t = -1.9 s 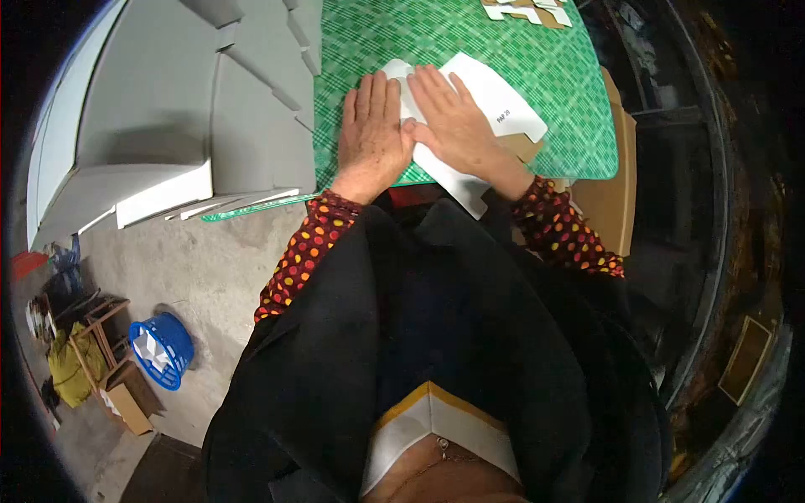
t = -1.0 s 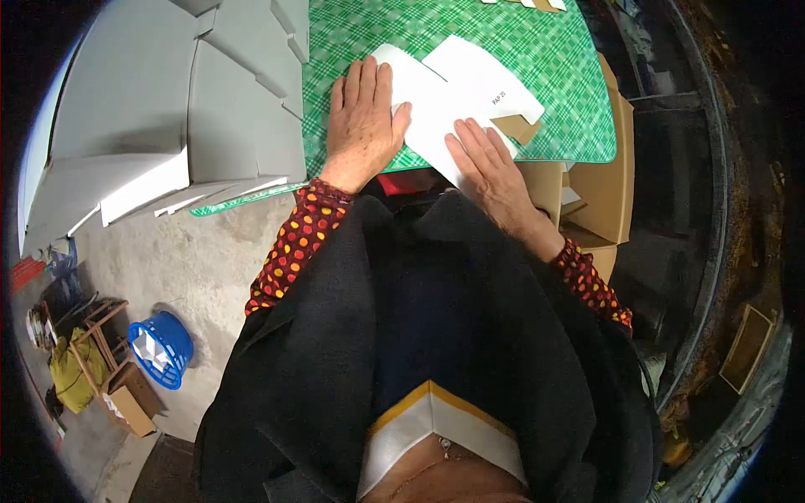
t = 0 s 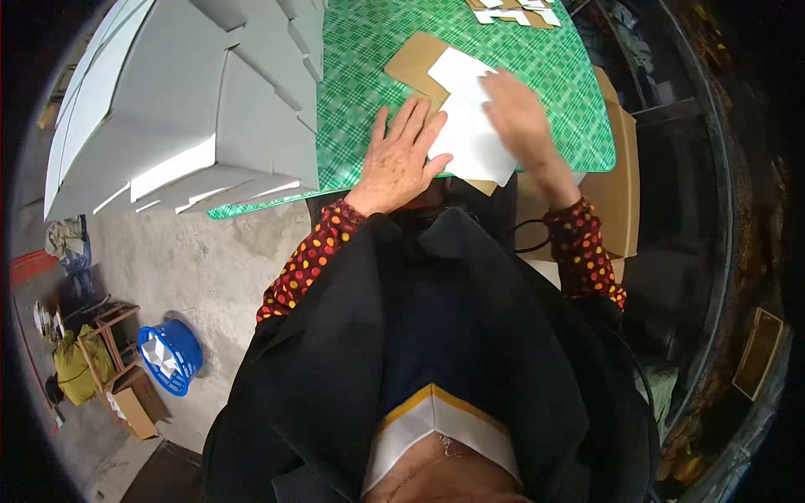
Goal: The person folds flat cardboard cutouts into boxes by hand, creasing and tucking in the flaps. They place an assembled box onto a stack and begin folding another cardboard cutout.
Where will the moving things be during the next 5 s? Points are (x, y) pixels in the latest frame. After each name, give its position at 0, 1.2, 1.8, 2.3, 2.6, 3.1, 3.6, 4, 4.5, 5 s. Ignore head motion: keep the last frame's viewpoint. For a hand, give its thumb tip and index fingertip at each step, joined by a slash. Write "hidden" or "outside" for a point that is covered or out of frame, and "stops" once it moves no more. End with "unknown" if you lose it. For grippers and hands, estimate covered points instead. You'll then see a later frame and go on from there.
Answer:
white and brown folding cardboard box: (455, 116) (461, 103) (462, 105) (462, 106) (462, 109) (451, 109) (440, 110) (441, 125) (447, 135) (450, 128)
left hand: (448, 158)/(441, 115) (452, 166)/(443, 117) (452, 162)/(446, 116) (447, 155)/(429, 109) (439, 158)/(428, 120) (427, 168)/(422, 144) (415, 148)/(416, 147) (405, 135)/(411, 150) (407, 132)/(407, 152) (405, 128)/(403, 149)
right hand: (487, 107)/(484, 80) (414, 56)/(404, 20) (476, 103)/(486, 64) (490, 164)/(512, 127) (486, 171)/(510, 141) (501, 170)/(515, 152) (495, 175)/(502, 164) (545, 171)/(553, 148) (480, 150)/(474, 120) unknown

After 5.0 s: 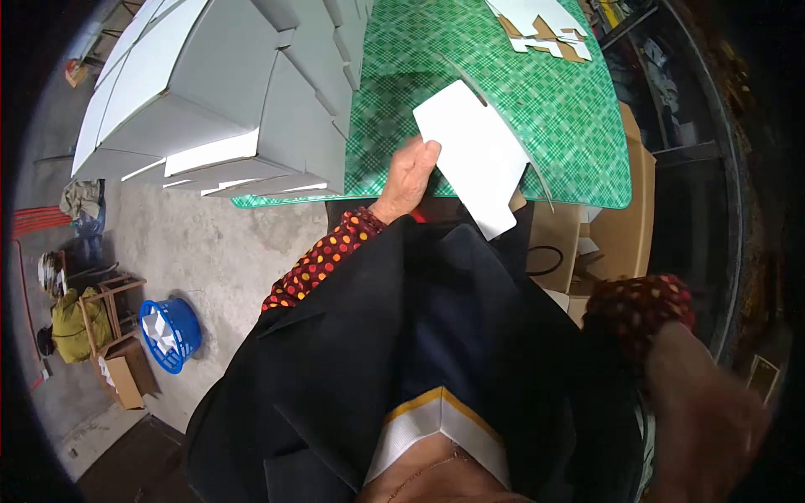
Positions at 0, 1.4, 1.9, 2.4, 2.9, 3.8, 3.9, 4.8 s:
white and brown folding cardboard box: (475, 151) (474, 150) (510, 149) (511, 131) (513, 136) (467, 131) (465, 130) (467, 146)
left hand: (433, 146)/(429, 166) (429, 142)/(434, 162) (498, 138)/(485, 152) (467, 155)/(438, 87) (468, 206)/(447, 93) (460, 180)/(443, 123) (458, 176)/(441, 121) (447, 164)/(446, 123)

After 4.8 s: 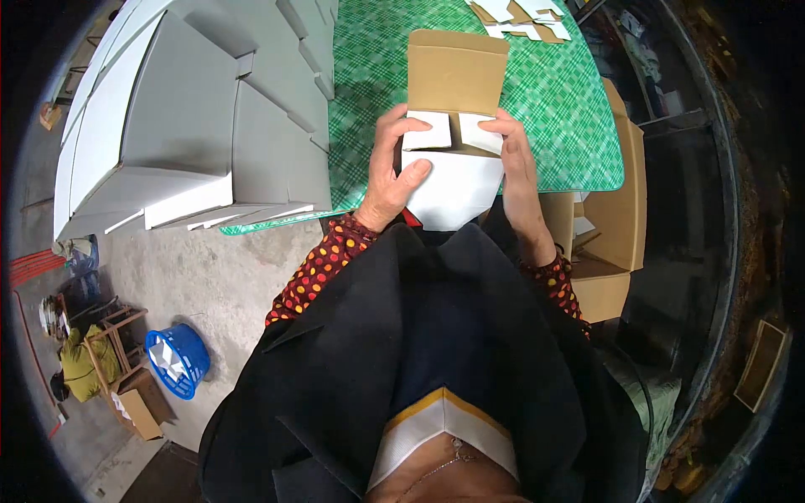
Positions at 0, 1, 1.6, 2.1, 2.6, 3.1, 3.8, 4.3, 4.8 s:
white and brown folding cardboard box: (453, 148) (453, 175) (463, 184) (461, 187) (457, 189) (450, 186) (453, 153) stops
left hand: (433, 170)/(428, 126) (435, 163)/(432, 121) (450, 185)/(448, 117) (451, 186)/(450, 124) (445, 180)/(448, 128) (432, 170)/(439, 131) (428, 142)/(415, 89) (430, 136)/(421, 101) (430, 125)/(424, 98)
right hand: (500, 139)/(481, 126) (486, 152)/(479, 133) (495, 175)/(477, 145) (493, 183)/(468, 152) (489, 180)/(460, 150) (462, 197)/(450, 149) (474, 132)/(483, 110) (472, 129)/(474, 113) (482, 116)/(479, 107)

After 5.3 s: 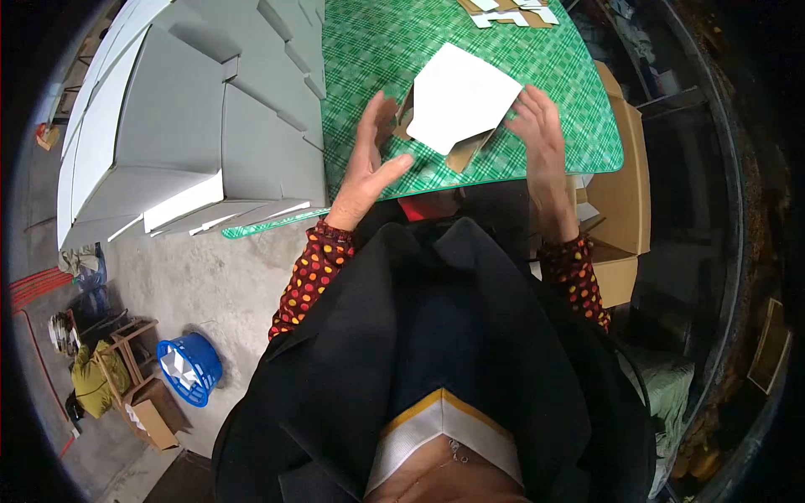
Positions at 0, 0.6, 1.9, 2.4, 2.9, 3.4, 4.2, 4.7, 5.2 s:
white and brown folding cardboard box: (458, 103) (454, 104) (452, 103) (448, 100) (445, 104) (447, 102) (457, 148) stops
left hand: (406, 152)/(386, 97) (414, 93)/(395, 62) (423, 135)/(398, 84) (423, 132)/(398, 69) (406, 106)/(407, 74) (379, 103)/(376, 86) (440, 202)/(411, 115) (441, 195)/(418, 114) (439, 194)/(421, 118)
right hand: (523, 111)/(524, 86) (515, 115)/(506, 87) (475, 136)/(498, 87) (505, 95)/(502, 53) (503, 99)/(493, 87) (506, 103)/(505, 94) (489, 155)/(484, 152) (486, 174)/(482, 172) (439, 180)/(442, 177)

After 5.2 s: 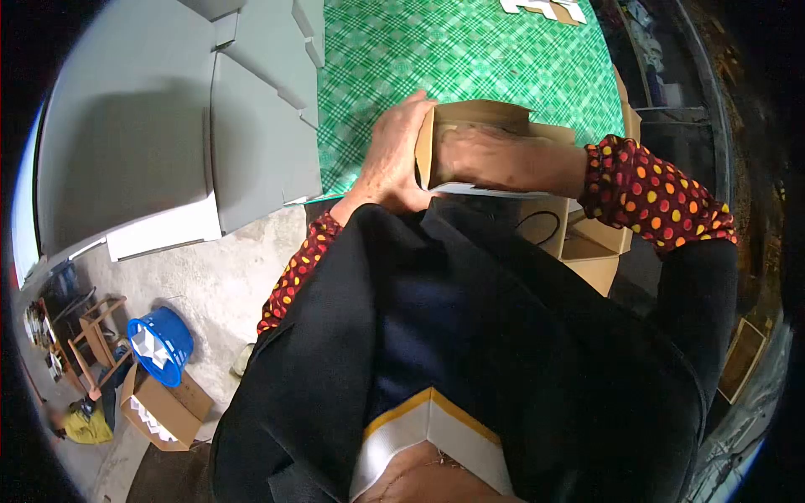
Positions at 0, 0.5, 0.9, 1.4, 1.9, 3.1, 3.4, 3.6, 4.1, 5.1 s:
white and brown folding cardboard box: (478, 148) (472, 142) (473, 141) (493, 125) (495, 110) (495, 103) (493, 104) (499, 107) (495, 108) (488, 110)
left hand: (445, 189)/(438, 105) (447, 190)/(426, 101) (444, 188)/(421, 96) (440, 166)/(385, 86) (460, 162)/(471, 120) (436, 115)/(390, 61) (444, 120)/(437, 59) (449, 122)/(468, 70) (455, 119)/(482, 85) (457, 114)/(463, 74)
right hand: (452, 177)/(453, 173) (460, 169)/(457, 161) (443, 161)/(449, 158) (537, 151)/(532, 126) (501, 122)/(529, 89) (533, 129)/(582, 100) (531, 130)/(563, 96) (530, 134)/(549, 100) (519, 128)/(522, 99) (498, 116)/(508, 92)

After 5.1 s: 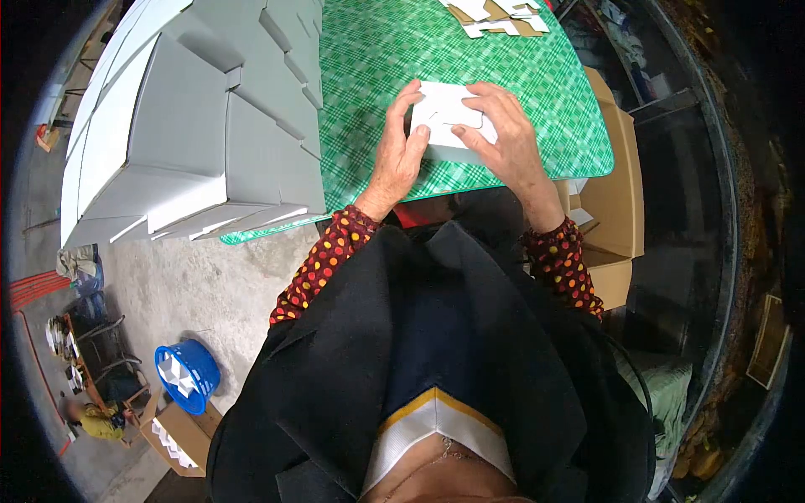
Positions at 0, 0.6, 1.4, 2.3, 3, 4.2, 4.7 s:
white and brown folding cardboard box: (450, 121) (445, 125) (446, 126) (457, 136) (457, 139) (431, 112) (424, 122)
left hand: (424, 129)/(425, 96) (424, 133)/(432, 97) (428, 133)/(429, 92) (462, 169)/(450, 110) (479, 173)/(471, 106) (396, 112)/(413, 92) (369, 111)/(411, 102)
right hand: (459, 124)/(463, 102) (454, 125)/(444, 92) (456, 125)/(445, 89) (473, 134)/(457, 96) (466, 141)/(453, 96) (473, 135)/(480, 100) (448, 143)/(472, 93)

